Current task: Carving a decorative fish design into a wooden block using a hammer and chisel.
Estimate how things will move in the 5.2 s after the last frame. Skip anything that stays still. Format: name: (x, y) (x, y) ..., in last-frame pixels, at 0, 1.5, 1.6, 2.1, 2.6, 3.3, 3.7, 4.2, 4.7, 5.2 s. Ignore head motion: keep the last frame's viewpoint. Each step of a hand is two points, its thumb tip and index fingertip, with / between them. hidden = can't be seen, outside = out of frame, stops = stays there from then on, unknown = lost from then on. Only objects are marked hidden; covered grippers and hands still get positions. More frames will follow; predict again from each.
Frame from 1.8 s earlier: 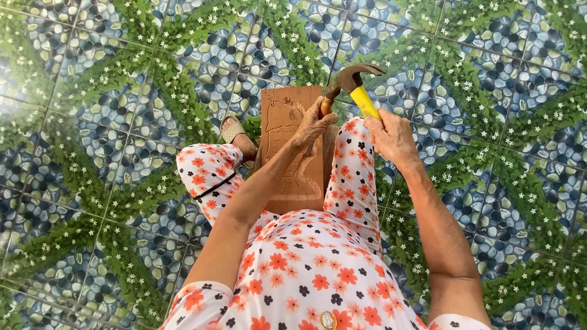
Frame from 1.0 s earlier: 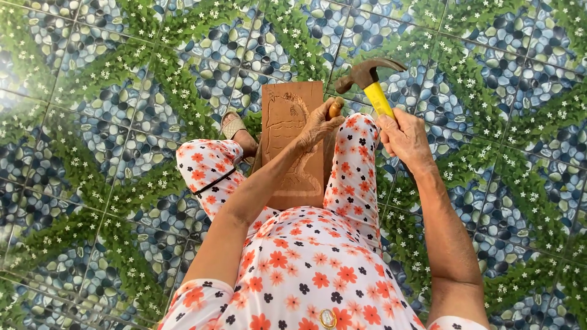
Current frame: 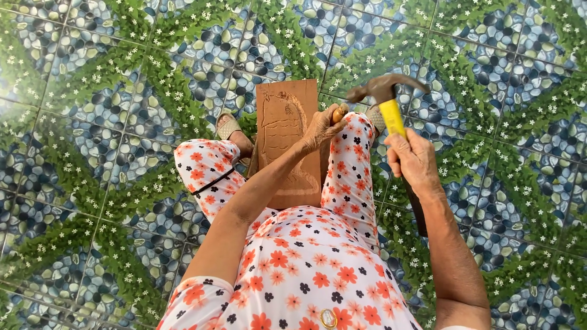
claw hammer with yellow and black handle: (394, 124) (400, 128) (387, 140) (376, 156) (363, 158) (362, 158) (362, 158) (363, 159) (361, 155) (343, 149)
wooden-handled chisel: (329, 123) (327, 127) (326, 127) (300, 113) (284, 126) (286, 129) (286, 131) (295, 138) (293, 143) (298, 142)
left hand: (348, 122)/(342, 117) (346, 125)/(342, 119) (344, 125)/(340, 120) (311, 105)/(310, 99) (297, 114)/(293, 119) (301, 121)/(296, 126) (301, 123)/(296, 128) (313, 132)/(307, 135) (313, 139)/(306, 143) (315, 138)/(310, 143)
right hand: (395, 133)/(388, 148) (394, 138)/(386, 156) (386, 151)/(381, 162) (375, 168)/(366, 175) (360, 168)/(355, 178) (360, 167)/(354, 178) (360, 168)/(354, 178) (360, 168)/(354, 178) (357, 166)/(354, 179) (347, 156)/(354, 159)

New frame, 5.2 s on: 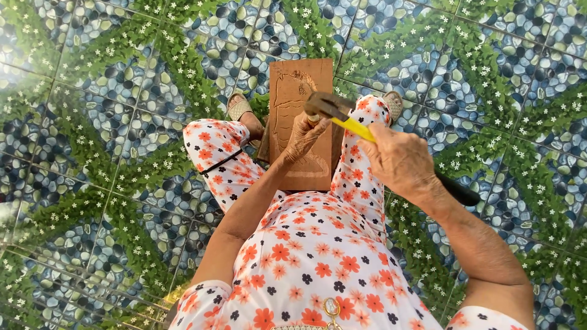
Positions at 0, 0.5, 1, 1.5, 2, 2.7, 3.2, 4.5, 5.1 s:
claw hammer with yellow and black handle: (360, 130) (365, 127) (386, 123) (404, 111) (367, 127) (360, 125) (383, 110) (371, 133) (448, 115)
wooden-handled chisel: (311, 124) (310, 120) (311, 119) (303, 117) (304, 116) (307, 116) (296, 117) (311, 130) (313, 124)
left hand: (328, 121)/(323, 126) (325, 116)/(325, 119) (331, 116)/(324, 120) (330, 112)/(324, 119) (331, 108)/(323, 116) (329, 113)/(313, 121) (313, 108)/(309, 118) (331, 119)/(317, 128) (331, 115)/(320, 124)
right hand: (363, 138)/(370, 142) (368, 132)/(374, 135) (381, 132)/(376, 137) (405, 126)/(403, 139) (369, 140)/(379, 148) (360, 130)/(369, 133) (381, 126)/(386, 139) (372, 146)/(379, 157) (438, 136)/(426, 147)

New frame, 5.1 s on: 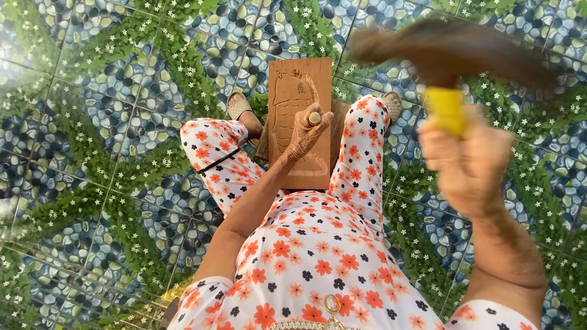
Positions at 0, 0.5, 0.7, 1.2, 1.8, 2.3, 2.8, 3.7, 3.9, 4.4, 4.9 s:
claw hammer with yellow and black handle: (447, 114) (414, 108) (406, 118) (381, 126) (491, 107) (400, 116) (386, 120) (376, 129) (401, 118) (396, 119) (386, 119)
wooden-handled chisel: (313, 123) (311, 120) (304, 119) (296, 118) (317, 118) (301, 117) (292, 116) (314, 117) (308, 120) (292, 115) (309, 121)
left hand: (331, 114)/(320, 123) (330, 111)/(320, 121) (324, 109)/(314, 119) (315, 108)/(305, 121) (334, 108)/(323, 119) (319, 106)/(310, 119) (307, 102)/(300, 117) (333, 111)/(328, 116) (327, 110)/(317, 123) (305, 102)/(296, 116) (327, 111)/(319, 121)
right hand: (437, 134)/(425, 145) (411, 127)/(421, 141) (405, 131)/(407, 148) (377, 139)/(380, 152) (453, 122)/(436, 132) (398, 133)/(407, 144) (383, 134)/(387, 149) (377, 139)/(386, 144) (398, 139)/(410, 145) (393, 135)/(398, 144) (388, 133)/(394, 142)

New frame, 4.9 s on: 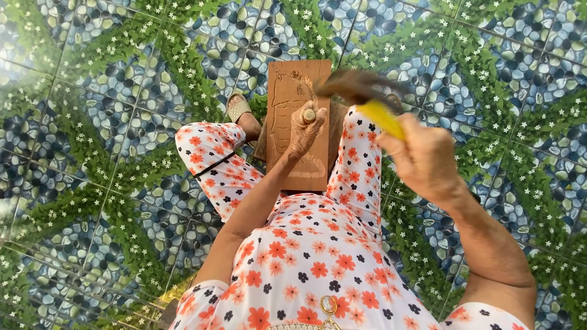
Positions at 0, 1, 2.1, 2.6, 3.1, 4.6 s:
claw hammer with yellow and black handle: (383, 120) (382, 109) (376, 113) (374, 111) (363, 120) (359, 118)
wooden-handled chisel: (308, 122) (292, 115) (306, 124) (286, 116) (300, 119) (296, 120)
left hand: (326, 112)/(318, 122) (307, 101)/(300, 115) (323, 112)/(315, 124) (299, 97)/(289, 114) (318, 106)/(313, 115) (310, 108)/(311, 114)
right hand: (385, 134)/(392, 142) (377, 125)/(382, 135) (372, 122)/(389, 123) (370, 125)/(382, 131) (366, 127)/(374, 136) (362, 127)/(370, 135)

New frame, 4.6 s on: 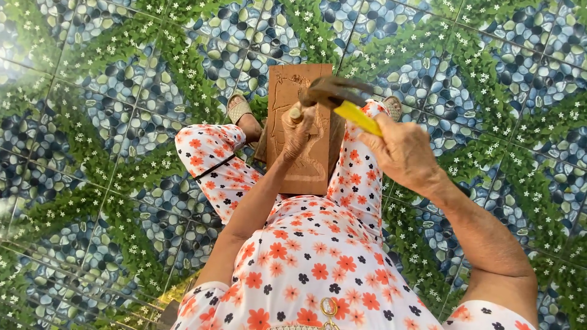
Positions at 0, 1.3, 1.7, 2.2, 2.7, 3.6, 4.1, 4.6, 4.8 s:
claw hammer with yellow and black handle: (361, 120) (365, 121) (397, 116) (383, 121) (381, 124) (360, 169) stops
wooden-handled chisel: (298, 121) (279, 118) (313, 125) (315, 127) (274, 119) (278, 134) (289, 132) (299, 129) (301, 129)
left hand: (312, 109)/(313, 115) (287, 103)/(272, 114) (330, 115)/(321, 123) (332, 120)/(322, 127) (277, 103)/(265, 112) (286, 119)/(284, 128) (302, 124)/(295, 124) (313, 126)/(307, 124) (315, 126)/(310, 124)
right hand: (365, 129)/(373, 137) (362, 135)/(373, 138) (393, 130)/(397, 140) (381, 133)/(395, 139) (381, 140)/(388, 149) (356, 179)/(358, 194) stops

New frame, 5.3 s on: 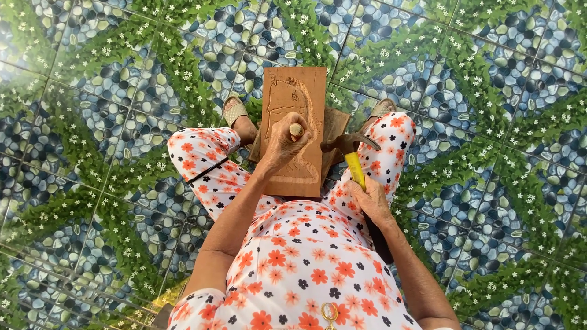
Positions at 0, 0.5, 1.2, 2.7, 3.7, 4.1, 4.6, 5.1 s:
claw hammer with yellow and black handle: (356, 170) (356, 170) (355, 170) (350, 136) (374, 127) (355, 130) (348, 144) (367, 127)
wooden-handled chisel: (296, 132) (296, 132) (290, 131) (302, 128) (304, 129) (301, 129) (300, 130) (264, 114)
left hand: (309, 134)/(305, 129) (310, 133)/(305, 128) (301, 132)/(295, 128) (314, 132)/(304, 126) (324, 123)/(312, 131) (320, 123)/(309, 131) (319, 128)/(316, 132) (274, 93)/(274, 98)
right hand: (349, 182)/(352, 191) (348, 182)/(351, 191) (347, 181)/(352, 193) (348, 151)/(361, 150) (368, 138)/(367, 140) (351, 144)/(365, 143) (345, 155)/(359, 153) (355, 145)/(363, 155)

